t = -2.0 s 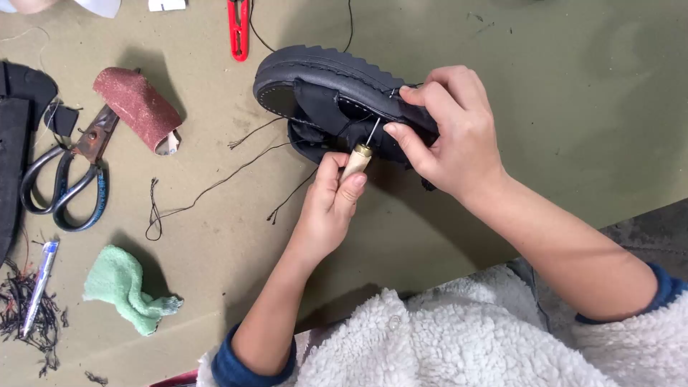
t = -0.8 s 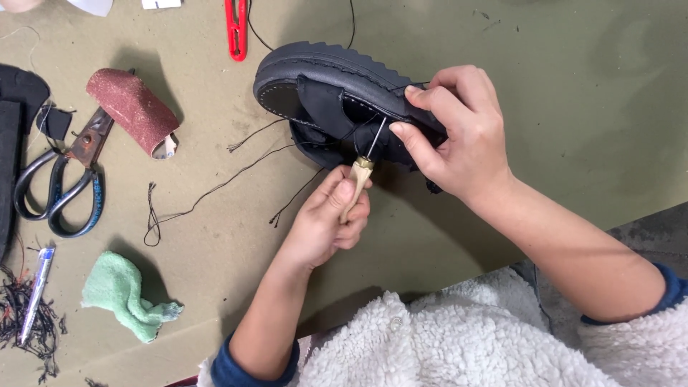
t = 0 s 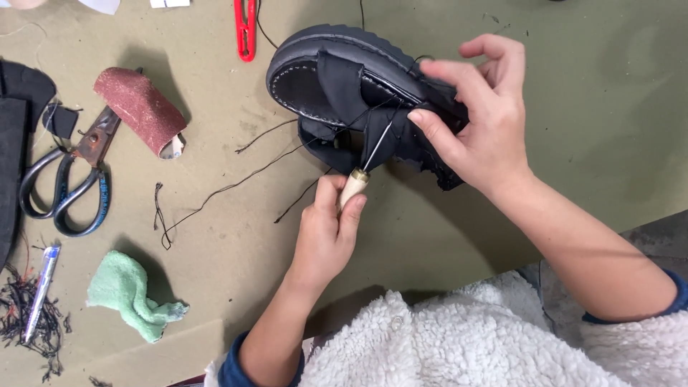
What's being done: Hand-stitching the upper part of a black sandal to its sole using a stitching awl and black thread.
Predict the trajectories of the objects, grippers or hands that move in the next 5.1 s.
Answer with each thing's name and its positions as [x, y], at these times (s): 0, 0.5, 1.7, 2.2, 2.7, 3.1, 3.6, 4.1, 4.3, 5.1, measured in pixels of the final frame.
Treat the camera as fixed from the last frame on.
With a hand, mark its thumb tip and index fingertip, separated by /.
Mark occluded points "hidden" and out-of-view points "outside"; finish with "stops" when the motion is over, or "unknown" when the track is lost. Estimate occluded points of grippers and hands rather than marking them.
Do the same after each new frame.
black sandal: [365, 99] [375, 107] [405, 146] [405, 146] [405, 146] [399, 132] [391, 130] [381, 130] [380, 129] [374, 132]
wooden-handled stitching awl: [359, 176] [353, 181] hidden [669, 214] [584, 308] [367, 193] [368, 174] [369, 160] [370, 157] [373, 147]
left hand: [359, 198]/[349, 197] [354, 202]/[336, 192] outside outside [575, 351]/[602, 276] [368, 228]/[352, 200] [377, 198]/[354, 188] [374, 183]/[351, 177] [375, 183]/[351, 177] [373, 172]/[353, 186]
right hand: [412, 111]/[427, 67] [416, 113]/[434, 57] outside unknown

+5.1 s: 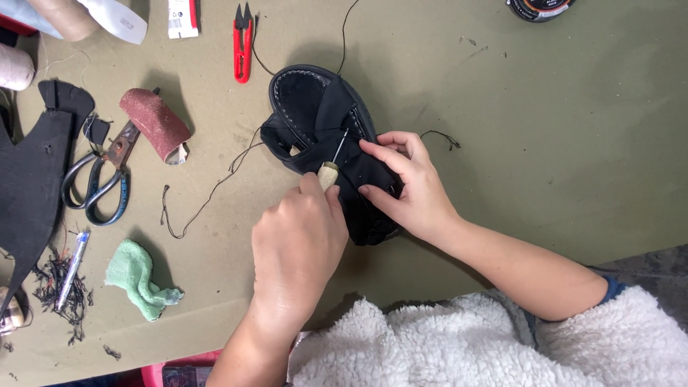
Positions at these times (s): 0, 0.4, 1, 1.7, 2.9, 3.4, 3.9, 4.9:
wooden-handled stitching awl: [330, 168] [325, 172] [316, 159] [313, 152] [318, 165] [9, 145] [112, 148] [251, 153]
black stitching thread: [213, 190] [213, 190] [213, 190] [208, 200] [213, 198] [179, 135] [258, 186] [227, 198]
left hand: [327, 191]/[311, 202] [322, 194]/[305, 216] [310, 182]/[298, 183] [306, 174]/[298, 160] [310, 183]/[313, 164] [32, 200]/[43, 152] outside [279, 165]/[271, 130]
right hand: [360, 189]/[362, 140] [363, 188]/[362, 144] [362, 189]/[362, 144] [360, 140]/[361, 136] [368, 131]/[368, 129] [364, 132]/[366, 136] [372, 131]/[369, 131] [332, 124]/[313, 66]

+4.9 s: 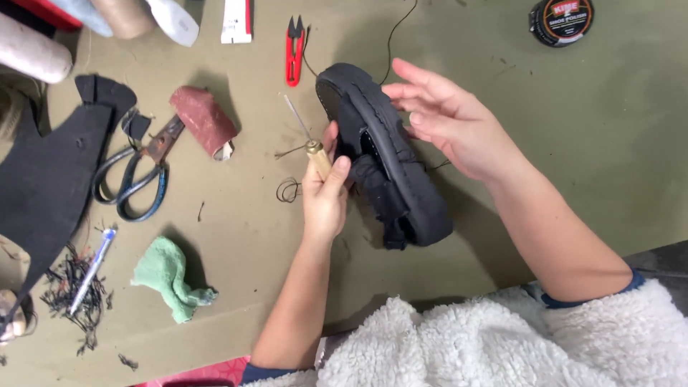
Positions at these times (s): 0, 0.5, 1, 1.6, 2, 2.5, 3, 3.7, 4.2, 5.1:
black sandal: [383, 156] [388, 149] [393, 144] [391, 144] [391, 144] [394, 144] [391, 144] [388, 145] [390, 142] [398, 149]
wooden-handled stitching awl: [314, 148] [352, 167] [365, 158] [354, 152] stops
left hand: [344, 160]/[331, 129] [370, 171]/[352, 138] [382, 175]/[365, 132] [373, 171]/[362, 136] [375, 170]/[365, 137] [376, 167]/[366, 134] [377, 168]/[365, 132] [378, 167]/[363, 132] [379, 169]/[365, 131] [376, 172]/[367, 136]
right hand: [411, 119]/[398, 68] [421, 147]/[413, 107] [421, 145]/[429, 131] [431, 128]/[434, 136] [442, 120]/[441, 128] [473, 118]/[491, 109] [439, 158]/[436, 132] [418, 140]/[426, 144] [431, 129]/[444, 137] [437, 123]/[447, 135]

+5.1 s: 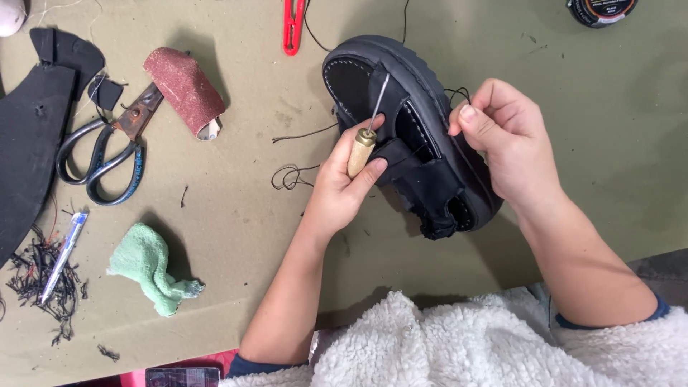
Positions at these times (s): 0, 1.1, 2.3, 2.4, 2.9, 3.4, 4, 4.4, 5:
wooden-handled stitching awl: [365, 137] [369, 140] [366, 139] [367, 140] [367, 141] [367, 141] [371, 141] [369, 146] [376, 165]
black stitching thread: [286, 177] [475, 104] [543, 134] [544, 142] [592, 146] [579, 149] [551, 158] stops
left hand: [384, 162]/[377, 119] [379, 164]/[382, 126] [382, 162]/[378, 124] [381, 164]/[377, 125] [381, 164]/[378, 126] [380, 164]/[378, 127] [385, 162]/[382, 125] [376, 160]/[372, 129] [378, 178]/[372, 175]
right hand: [460, 107]/[470, 122] [505, 69]/[507, 74] outside outside/[686, 96] [462, 144]/[468, 123] [454, 148]/[465, 151] [542, 202]/[529, 186] [430, 201]/[468, 137] [426, 197]/[453, 155]

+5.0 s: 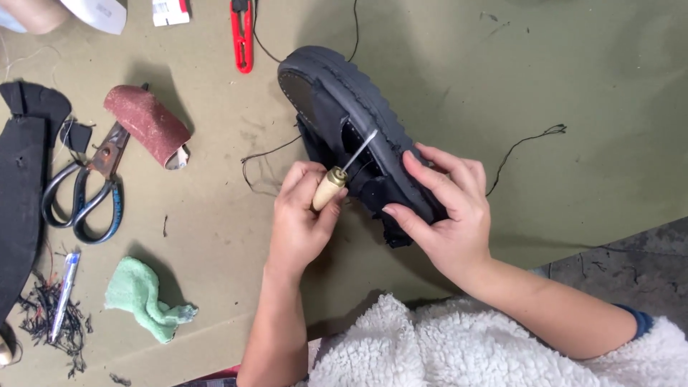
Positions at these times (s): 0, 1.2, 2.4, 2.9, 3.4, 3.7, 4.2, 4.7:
black sandal: [360, 143] [355, 143] [355, 144] [354, 147] [343, 155] [342, 153] [343, 156] [343, 163]
wooden-handled stitching awl: [337, 176] [321, 175] [310, 177] [319, 176] [293, 161] [296, 157] [299, 153] [296, 148]
left hand: [339, 189]/[334, 187] [340, 183]/[336, 191] [334, 182]/[328, 190] [338, 177]/[335, 185] [320, 173]/[318, 179] [321, 169]/[317, 177] [323, 168]/[311, 185] [321, 168]/[313, 179]
right hand: [388, 203]/[408, 159] [381, 211]/[400, 166] [382, 211]/[399, 166] [379, 215]/[394, 171] [366, 220]/[382, 183] stops

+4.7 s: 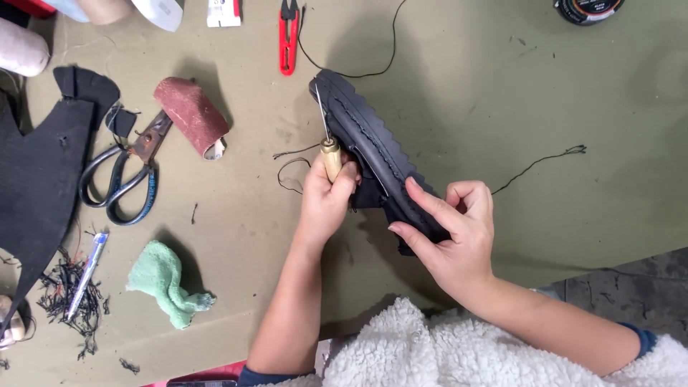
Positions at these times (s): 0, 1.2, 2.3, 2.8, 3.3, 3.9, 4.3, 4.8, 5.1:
right hand: [396, 221]/[415, 183] [387, 232]/[401, 192] [386, 232]/[402, 192] [387, 230]/[404, 191] [389, 229]/[401, 194] [391, 228]/[403, 193] [393, 227]/[403, 192] [394, 228]/[407, 191] [395, 227]/[409, 190]

